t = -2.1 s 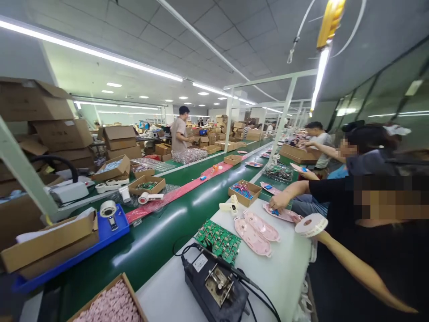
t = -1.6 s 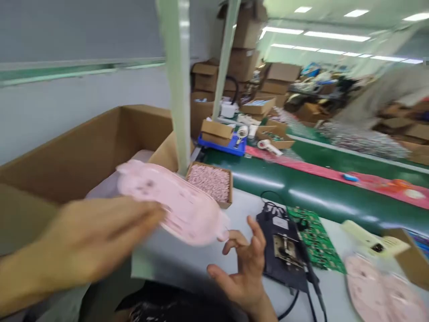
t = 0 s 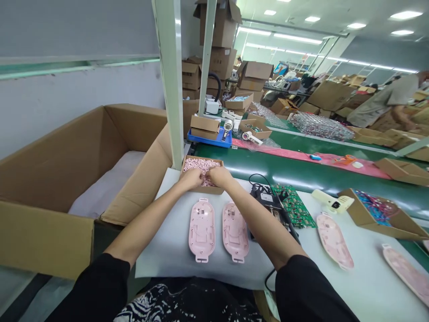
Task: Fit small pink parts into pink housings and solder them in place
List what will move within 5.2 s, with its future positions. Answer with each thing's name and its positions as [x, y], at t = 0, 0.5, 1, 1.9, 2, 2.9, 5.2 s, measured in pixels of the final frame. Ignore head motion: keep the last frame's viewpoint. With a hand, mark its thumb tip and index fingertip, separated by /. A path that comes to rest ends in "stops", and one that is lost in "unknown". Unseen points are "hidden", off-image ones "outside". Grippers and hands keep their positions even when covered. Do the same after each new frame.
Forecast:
pink oval plastic housing: [202, 229] [202, 229] [202, 229] [202, 229] [202, 229] [202, 229] [215, 221]
left hand: [205, 180]/[199, 180] [205, 182]/[204, 183] [206, 201]/[210, 205] [184, 206]/[187, 203] [183, 206]/[186, 204] [189, 208]/[190, 206] [216, 215]/[223, 208]
right hand: [208, 177]/[208, 177] [229, 177]/[226, 180] [233, 208]/[229, 211] [239, 210]/[240, 214] [238, 210]/[239, 215] [239, 210]/[238, 215] [220, 215]/[212, 201]

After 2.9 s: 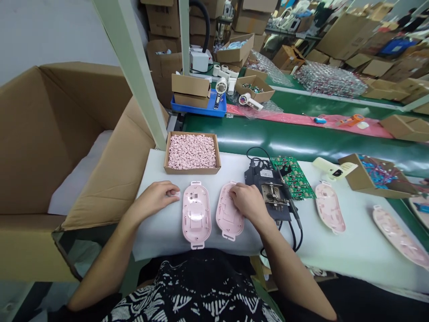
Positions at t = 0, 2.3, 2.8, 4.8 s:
pink oval plastic housing: [196, 214] [208, 208] [201, 234] [204, 225]
left hand: [177, 197]/[179, 194] [209, 202]/[216, 193] [208, 213]/[215, 208] [202, 209]/[202, 195]
right hand: [234, 192]/[233, 196] [213, 203]/[203, 188] [215, 211]/[206, 200] unknown

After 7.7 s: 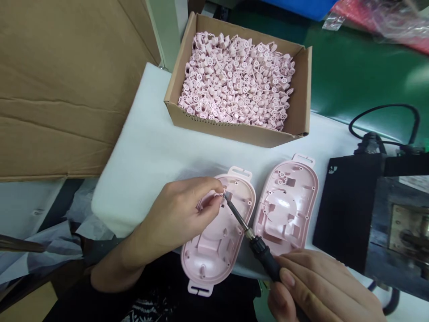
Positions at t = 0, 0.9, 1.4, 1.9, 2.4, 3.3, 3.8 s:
pink oval plastic housing: [218, 233] [210, 220] [209, 227] stops
pink oval plastic housing: [287, 208] [287, 208] [273, 206] [262, 220] [263, 221] [257, 210] [254, 204]
black soldering iron: hidden outside outside outside outside [347, 259] [355, 255]
left hand: [215, 196]/[222, 196] [209, 191]/[218, 173] [277, 175]/[268, 173] [280, 187]/[272, 185] [278, 184]/[275, 185] unknown

